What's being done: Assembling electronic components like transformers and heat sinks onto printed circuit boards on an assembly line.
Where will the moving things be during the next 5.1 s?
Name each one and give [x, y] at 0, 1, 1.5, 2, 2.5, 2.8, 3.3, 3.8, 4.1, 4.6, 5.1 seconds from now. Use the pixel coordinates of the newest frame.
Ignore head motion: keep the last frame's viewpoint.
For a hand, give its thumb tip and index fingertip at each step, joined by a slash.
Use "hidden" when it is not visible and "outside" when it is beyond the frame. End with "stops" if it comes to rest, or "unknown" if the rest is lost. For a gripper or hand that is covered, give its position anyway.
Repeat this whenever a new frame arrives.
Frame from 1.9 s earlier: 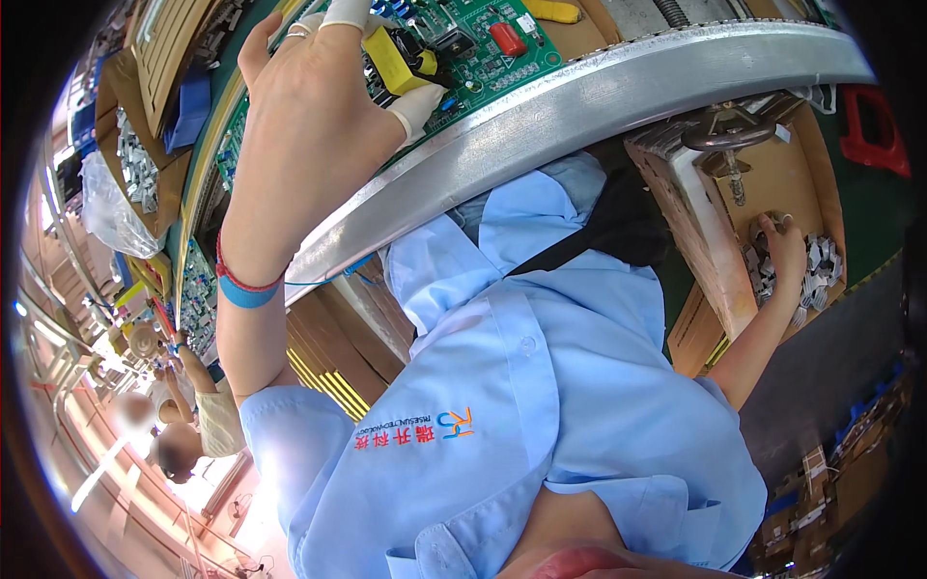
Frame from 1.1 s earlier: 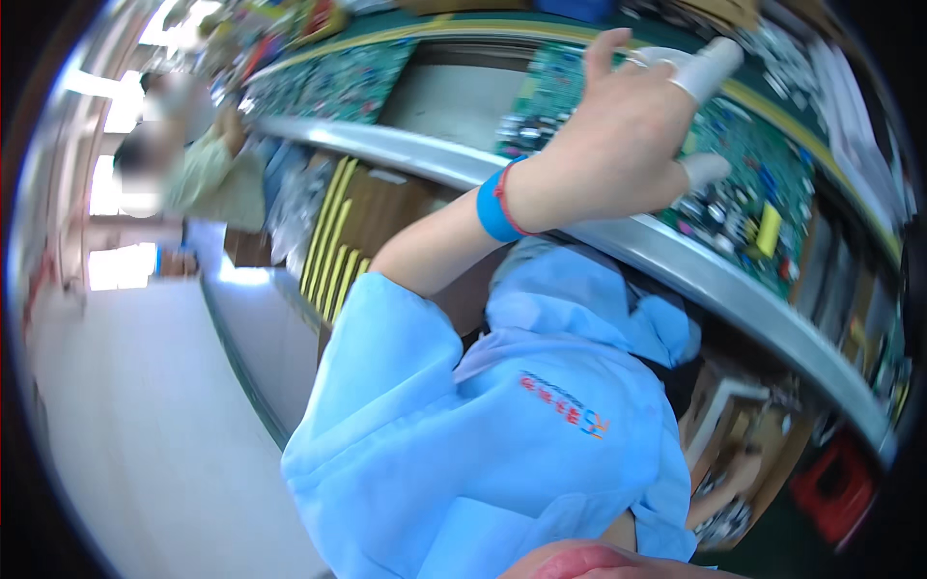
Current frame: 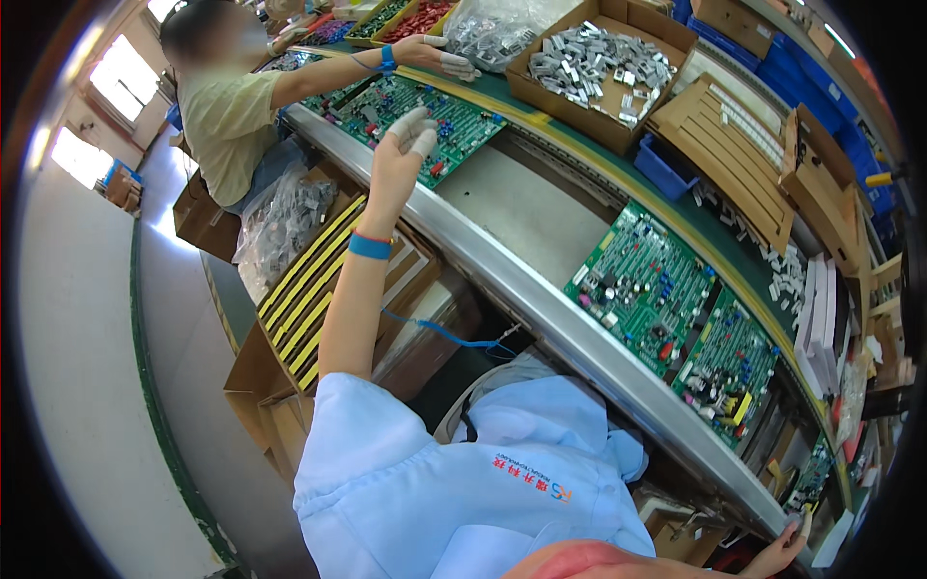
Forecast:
yellow transformer: hidden hidden hidden hidden hidden hidden [351, 257] [357, 253] [331, 228] [408, 270] [438, 278]
finned aluminium heat sink: [795, 521] [768, 287] [757, 276] [749, 289] [744, 310] [755, 327] [728, 308] [716, 311] [687, 303] [637, 322] [634, 320]
left hand: [429, 133]/[421, 113] [448, 68]/[447, 61] [485, 89]/[480, 71] [495, 94]/[490, 86] [329, 207]/[324, 179] [315, 290]/[312, 276] [352, 262]/[349, 246] [355, 255]/[354, 249] [322, 220]/[330, 206] [392, 251]/[413, 229] [425, 270]/[438, 244]
right hand: [804, 517]/[815, 510] [775, 301]/[784, 267] [760, 283]/[768, 260] [756, 300]/[763, 273] [758, 315]/[757, 279] [770, 319]/[761, 291] [729, 322]/[730, 296] [719, 331]/[720, 301] [696, 319]/[702, 286] [651, 346]/[653, 316] [650, 342]/[649, 312]

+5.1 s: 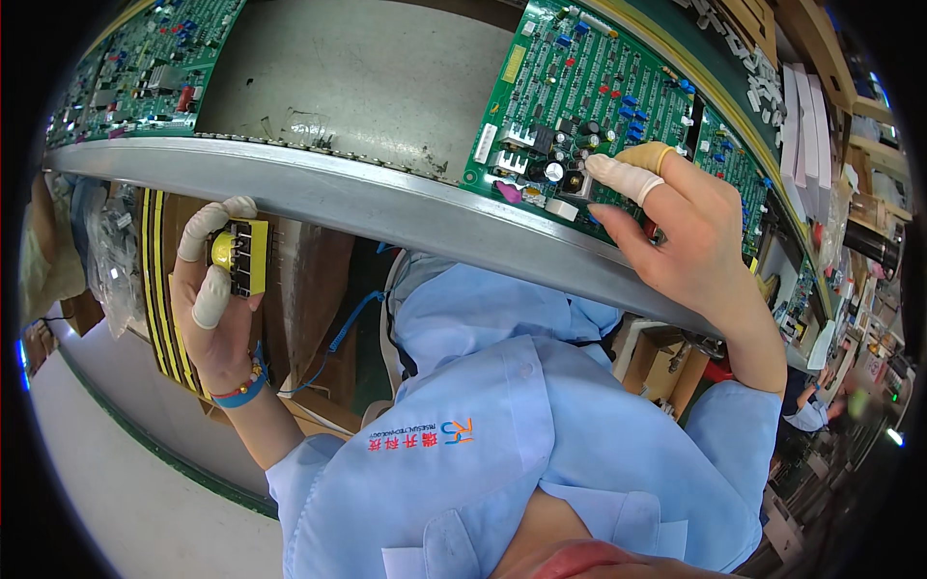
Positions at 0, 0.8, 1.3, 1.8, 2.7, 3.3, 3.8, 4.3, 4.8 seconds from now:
green circuit board: [734, 181] [734, 181] [734, 181] [734, 181] [734, 181] [793, 286] [820, 353] [817, 331] [813, 323]
green circuit board: [591, 119] [591, 119] [591, 119] [591, 119] [591, 119] [699, 179] [772, 265] [784, 276] [793, 285]
green circuit board: [171, 69] [171, 69] [171, 69] [171, 69] [171, 69] [171, 69] [171, 69] [199, 39] [210, 40]
yellow transformer: [733, 268] [733, 268] [733, 268] [733, 268] [733, 268] [773, 301] hidden hidden hidden
yellow transformer: [243, 258] [509, 204] [688, 212] [691, 222] [713, 248] [761, 290] [779, 321] [782, 318] [783, 313]
finned aluminium heat sink: [577, 184] [596, 193] [596, 193] [596, 193] [596, 193] [688, 240] hidden hidden hidden
left hand: [214, 277]/[219, 204] [507, 283]/[416, 39] [598, 202]/[736, 140] [646, 203]/[721, 150] [509, 56]/[457, 13] [664, 138]/[599, 66] [746, 230]/[714, 161] outside [170, 34]/[167, 31]
right hand: [609, 212]/[601, 169] [748, 176]/[784, 122] [820, 196]/[848, 171] unknown

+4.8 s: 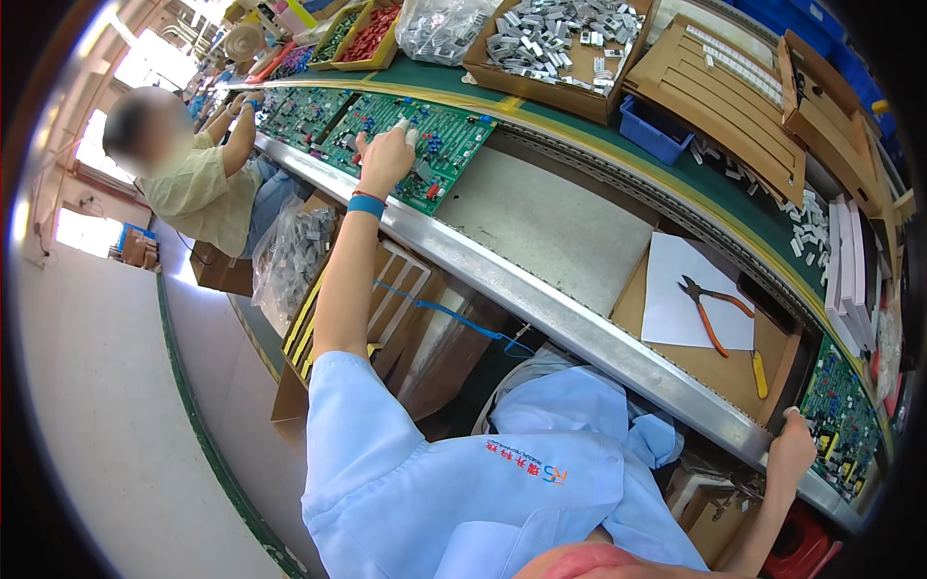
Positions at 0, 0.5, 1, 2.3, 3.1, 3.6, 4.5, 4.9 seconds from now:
green circuit board: [432, 152] [479, 172] [592, 223] [645, 276] [645, 276] [709, 314] [717, 316] [717, 316]
green circuit board: [358, 130] [358, 130] [358, 130] [371, 144] [556, 205] [627, 238] [629, 247] [629, 247]
white plastic connector: hidden hidden hidden hidden hidden [802, 242] [782, 243] [728, 240]
left hand: [409, 133]/[405, 128] [460, 144]/[448, 137] [584, 223]/[568, 187] [406, 119]/[391, 107] [575, 200]/[582, 172] [637, 250]/[666, 214] [690, 161]/[690, 161] [697, 212]/[696, 202]
right hand: [792, 431]/[790, 417] [811, 440]/[812, 428] [816, 418]/[817, 406] [772, 221]/[775, 211] [796, 247]/[798, 240] [805, 250]/[802, 232] [784, 250]/[782, 232] [734, 243]/[733, 240]

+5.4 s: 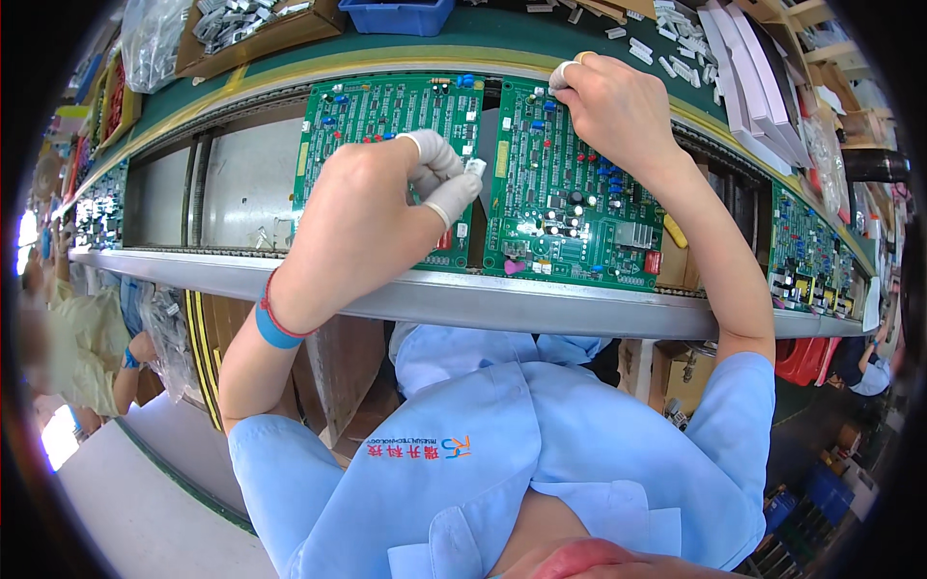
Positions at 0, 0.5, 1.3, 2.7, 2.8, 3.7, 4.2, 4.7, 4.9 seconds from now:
white plastic connector: [475, 169] [479, 224] [485, 228] [515, 234] stops
white plastic connector: hidden hidden hidden [538, 37] [536, 36] [302, 216] [308, 219] [318, 218] [318, 218]
white plastic connector: hidden hidden hidden [637, 55] [637, 54] [655, 63] [657, 64] [463, 49] [362, 70]
left hand: [461, 185]/[448, 180] [473, 230]/[452, 235] [478, 223]/[452, 236] [523, 44]/[532, 31] [520, 45]/[529, 32] [291, 231]/[285, 231] [295, 229]/[286, 235] [264, 193]/[261, 201] [267, 209]/[272, 206]
right hand: [569, 90]/[568, 89] [571, 90]/[571, 90] [646, 59]/[643, 54] [644, 59]/[648, 50] [645, 60]/[649, 51] [664, 69]/[664, 56] [661, 65]/[660, 55] [485, 45]/[473, 31] [377, 59]/[373, 52]

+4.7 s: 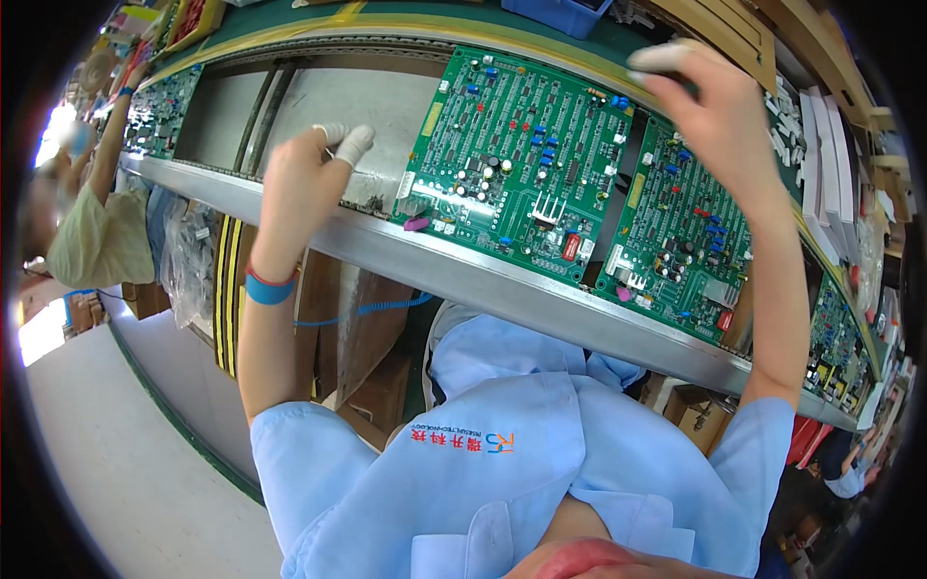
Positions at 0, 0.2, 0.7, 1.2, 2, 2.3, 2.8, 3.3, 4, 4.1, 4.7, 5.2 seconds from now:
white plastic connector: [637, 75] [519, 50] [500, 57] [515, 61] [546, 71] stops
black box relay: hidden hidden hidden hidden [849, 220] [856, 234] [856, 226] [864, 241] [681, 269] [676, 267] [675, 269] [683, 274]
small aluminium heat sink: hidden hidden hidden hidden hidden hidden hidden hidden outside [559, 22] [629, 175] [657, 259]
left hand: [362, 140]/[351, 147] [363, 158]/[366, 156] [354, 154]/[362, 150] [350, 160]/[360, 153] [318, 151]/[333, 147] [321, 47]/[338, 51] outside outside outside [534, 31]/[538, 2] [601, 178]/[614, 145] [641, 263]/[661, 248]
right hand: [653, 79]/[643, 60] [535, 45]/[530, 37] [534, 54]/[523, 53] [531, 68]/[537, 63] [843, 218]/[847, 191] [853, 231]/[857, 210] [850, 226]/[854, 206] [854, 229]/[862, 215] [684, 289]/[696, 264] [676, 285]/[687, 262] [686, 280]/[694, 280] [745, 237]/[754, 203]

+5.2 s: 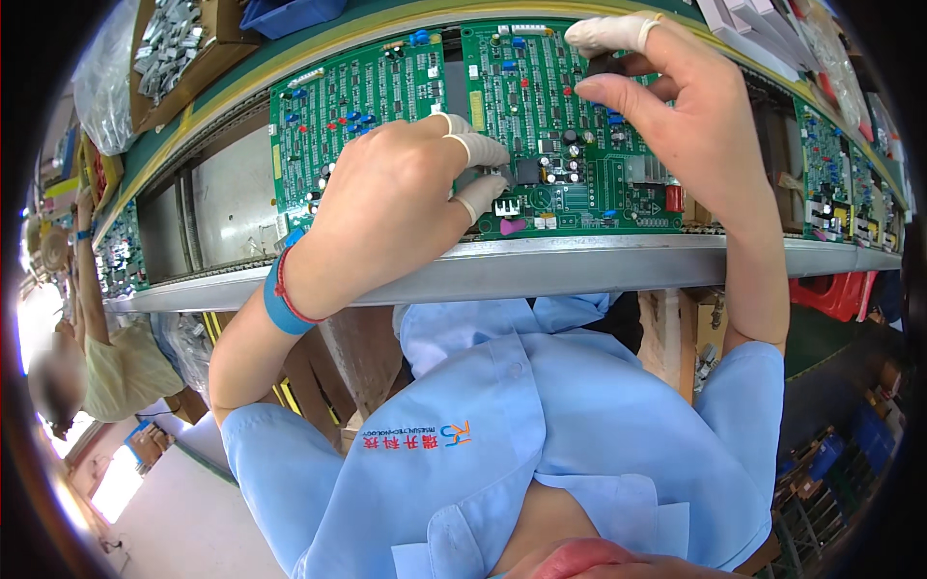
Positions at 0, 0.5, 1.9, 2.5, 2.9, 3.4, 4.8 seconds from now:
black box relay: [604, 68] [631, 75] [632, 73] [613, 69] [482, 65] [315, 192] [323, 201]
small aluminium heat sink: [497, 172] [508, 179] [512, 180] stops
small aluminium heat sink: hidden hidden hidden [188, 32] hidden hidden [303, 208]
left hand: [483, 186]/[496, 158] [483, 192]/[498, 168] [489, 200]/[509, 174] [183, 43]/[193, 30] [192, 22]/[193, 17] [176, 144]/[171, 132] [299, 221]/[292, 199]
right hand: [595, 86]/[577, 39] [619, 99]/[620, 43] [627, 86]/[614, 42] [623, 96]/[607, 48] [491, 91]/[456, 56] [321, 194]/[297, 185] [451, 124]/[406, 81]

